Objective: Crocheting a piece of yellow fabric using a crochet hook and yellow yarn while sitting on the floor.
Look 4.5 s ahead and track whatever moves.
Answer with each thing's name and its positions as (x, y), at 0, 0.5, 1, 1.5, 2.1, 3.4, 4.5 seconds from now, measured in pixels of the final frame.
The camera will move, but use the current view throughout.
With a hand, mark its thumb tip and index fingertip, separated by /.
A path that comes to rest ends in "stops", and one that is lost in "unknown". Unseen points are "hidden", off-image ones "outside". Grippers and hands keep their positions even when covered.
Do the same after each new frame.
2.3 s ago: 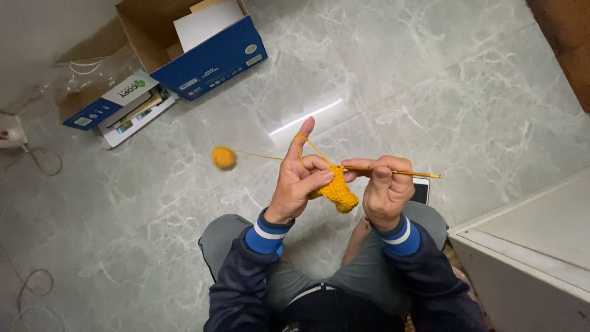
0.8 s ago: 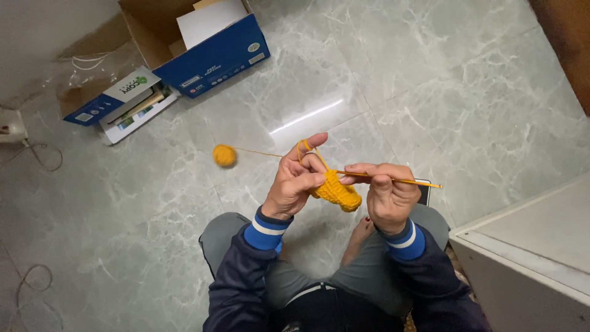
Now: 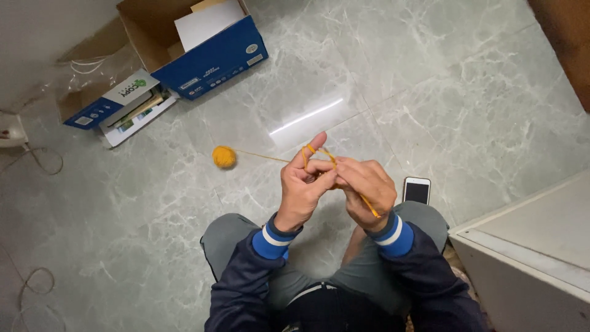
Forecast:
gold crochet hook: (353, 185) (376, 183) (376, 186) (370, 195) (372, 201) (378, 162) (367, 156)
yellow crocheted fabric: (336, 183) (336, 177) (326, 206) (332, 185) (324, 214) (333, 191) (341, 182)
left hand: (333, 173)/(318, 136) (326, 173)/(316, 132) (314, 181)/(320, 145) (324, 179)/(317, 139) (313, 187)/(322, 154) (325, 176)/(323, 146) (329, 175)/(331, 151)
right hand: (330, 175)/(333, 168) (360, 181)/(353, 168) (368, 186)/(357, 178) (347, 189)/(346, 176) (356, 202)/(349, 192) (378, 158)/(366, 162) (374, 150)/(361, 152)

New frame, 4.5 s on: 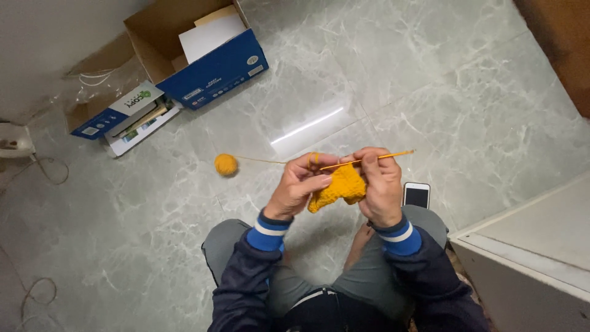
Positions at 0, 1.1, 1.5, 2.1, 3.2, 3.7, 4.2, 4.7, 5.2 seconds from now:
gold crochet hook: (367, 160) (364, 180) (369, 181) (376, 192) (363, 207) (364, 205) (365, 191) (356, 186) (377, 193)
yellow crocheted fabric: (341, 185) (343, 186) (337, 188) (329, 200) (319, 212) (316, 212) (337, 193) (340, 197) (334, 193)
left hand: (330, 179)/(332, 156) (342, 184)/(297, 136) (332, 180)/(304, 134) (320, 182)/(311, 136) (311, 182)/(319, 148) (309, 182)/(319, 149) (337, 187)/(314, 140) (341, 188)/(306, 138) (327, 188)/(315, 135)
right hand: (373, 154)/(361, 156) (348, 176)/(347, 168) (361, 183)/(353, 169) (362, 191)/(360, 179) (343, 204)/(339, 195) (352, 202)/(344, 188) (345, 187)/(347, 177) (337, 177)/(339, 172) (364, 191)/(356, 180)

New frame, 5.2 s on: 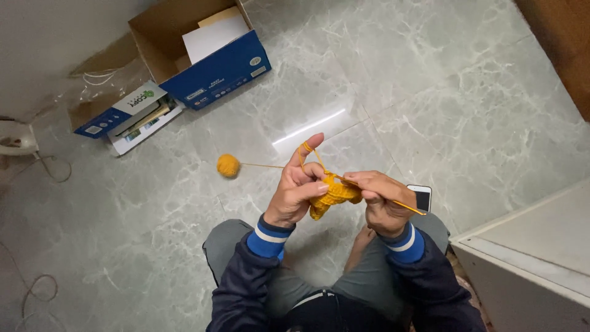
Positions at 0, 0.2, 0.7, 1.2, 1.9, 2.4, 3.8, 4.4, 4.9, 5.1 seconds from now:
gold crochet hook: (378, 194) (380, 192) (381, 177) (356, 186) (376, 193) (378, 189) (359, 184) (385, 160) (371, 174) (369, 167)
yellow crocheted fabric: (335, 194) (332, 197) (336, 200) (336, 192) (328, 202) (326, 216) (333, 198) (342, 174) (345, 184) (345, 189)
left hand: (328, 188)/(317, 136) (319, 190)/(319, 139) (327, 186)/(322, 144) (337, 179)/(311, 140) (320, 182)/(319, 147) (314, 184)/(318, 158) (340, 177)/(329, 142) (333, 160)/(332, 165) (342, 173)/(322, 140) (343, 176)/(318, 139)
right hand: (365, 191)/(357, 181) (369, 191)/(361, 184) (383, 175)/(370, 177) (335, 179)/(337, 173) (367, 194)/(358, 183) (373, 188)/(360, 182) (345, 179)/(346, 168) (396, 156)/(382, 156) (366, 171)/(358, 164) (374, 165)/(360, 160)

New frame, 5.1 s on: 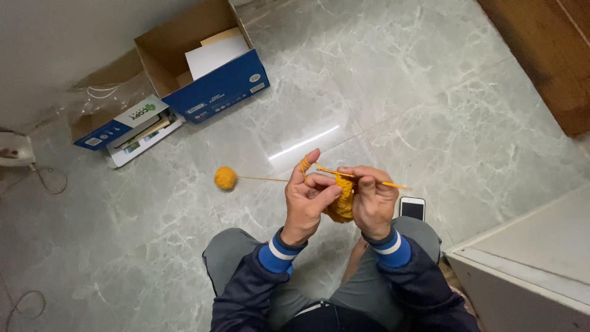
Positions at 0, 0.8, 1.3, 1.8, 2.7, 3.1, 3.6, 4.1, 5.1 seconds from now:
gold crochet hook: (363, 179) (372, 188) (357, 194) (358, 187) (367, 188) (368, 190) (360, 183) (379, 175) (371, 181)
yellow crocheted fabric: (341, 200) (341, 197) (342, 197) (342, 201) (338, 201) (335, 212) (337, 198) (348, 207) (336, 207)
left hand: (339, 188)/(315, 153) (328, 188)/(315, 153) (340, 192)/(310, 156) (339, 190)/(304, 150) (324, 187)/(304, 148) (311, 194)/(309, 153) (337, 197)/(318, 155) (334, 187)/(329, 185) (340, 197)/(316, 153)
right hand: (369, 178)/(355, 172) (372, 188)/(362, 181) (343, 197)/(341, 183) (353, 189)/(346, 179) (365, 188)/(358, 180) (369, 190)/(359, 185) (360, 181)/(350, 180) (387, 167)/(372, 170) (377, 179)/(362, 174)

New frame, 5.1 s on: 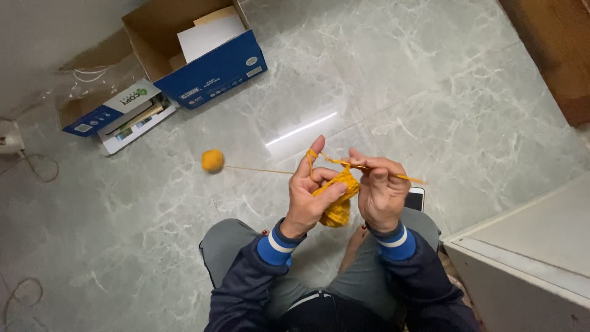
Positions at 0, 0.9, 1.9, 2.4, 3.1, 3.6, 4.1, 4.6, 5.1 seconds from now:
gold crochet hook: (374, 171) (377, 170) (370, 179) (357, 177) (357, 176) (377, 167) (380, 172) (379, 175) (369, 193)
yellow crocheted fabric: (337, 197) (312, 199) (324, 202) (328, 204) (333, 209) (314, 203) (309, 202) (309, 202) (314, 201)
left hand: (342, 188)/(317, 141) (329, 192)/(327, 155) (337, 185)/(330, 150) (337, 185)/(301, 133) (344, 190)/(317, 139) (336, 199)/(331, 156) (332, 196)/(332, 157) (333, 194)/(331, 159) (333, 182)/(324, 155)
right hand: (381, 169)/(365, 163) (372, 166)/(361, 169) (362, 174)/(351, 171) (343, 176)/(340, 169) (348, 173)/(342, 170) (379, 163)/(368, 167) (377, 170)/(367, 173) (371, 173)/(363, 175) (351, 185)/(345, 179)

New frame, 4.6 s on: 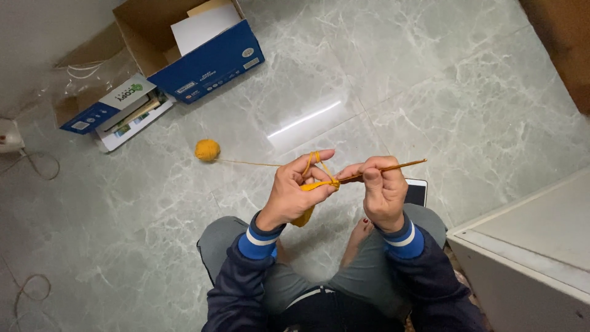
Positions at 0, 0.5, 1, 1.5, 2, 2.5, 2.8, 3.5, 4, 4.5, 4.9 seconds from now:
gold crochet hook: (381, 170) (371, 189) (365, 196) (382, 167) (382, 161) (369, 169) (354, 181) (385, 185) (366, 180) (369, 179) (369, 190)
yellow crocheted fabric: (309, 198) (314, 196) (324, 206) (319, 200) (343, 193) (334, 189) (330, 195) (318, 201) (338, 201) (334, 194) (334, 203)
left hand: (333, 190)/(332, 153) (334, 177)/(325, 149) (338, 187)/(328, 144) (332, 183)/(330, 155) (331, 177)/(322, 175) (335, 215)/(312, 123) (340, 180)/(303, 133) (326, 183)/(310, 133) (344, 192)/(324, 142) (336, 180)/(308, 133) (337, 186)/(322, 138)
right hand: (373, 168)/(364, 170) (352, 181)/(346, 175) (345, 192)/(341, 180) (387, 164)/(376, 168) (389, 153)/(378, 159) (366, 167)/(356, 169) (333, 176)/(334, 166) (381, 184)/(369, 179) (352, 179)/(345, 172) (356, 173)/(352, 168) (351, 191)/(348, 176)

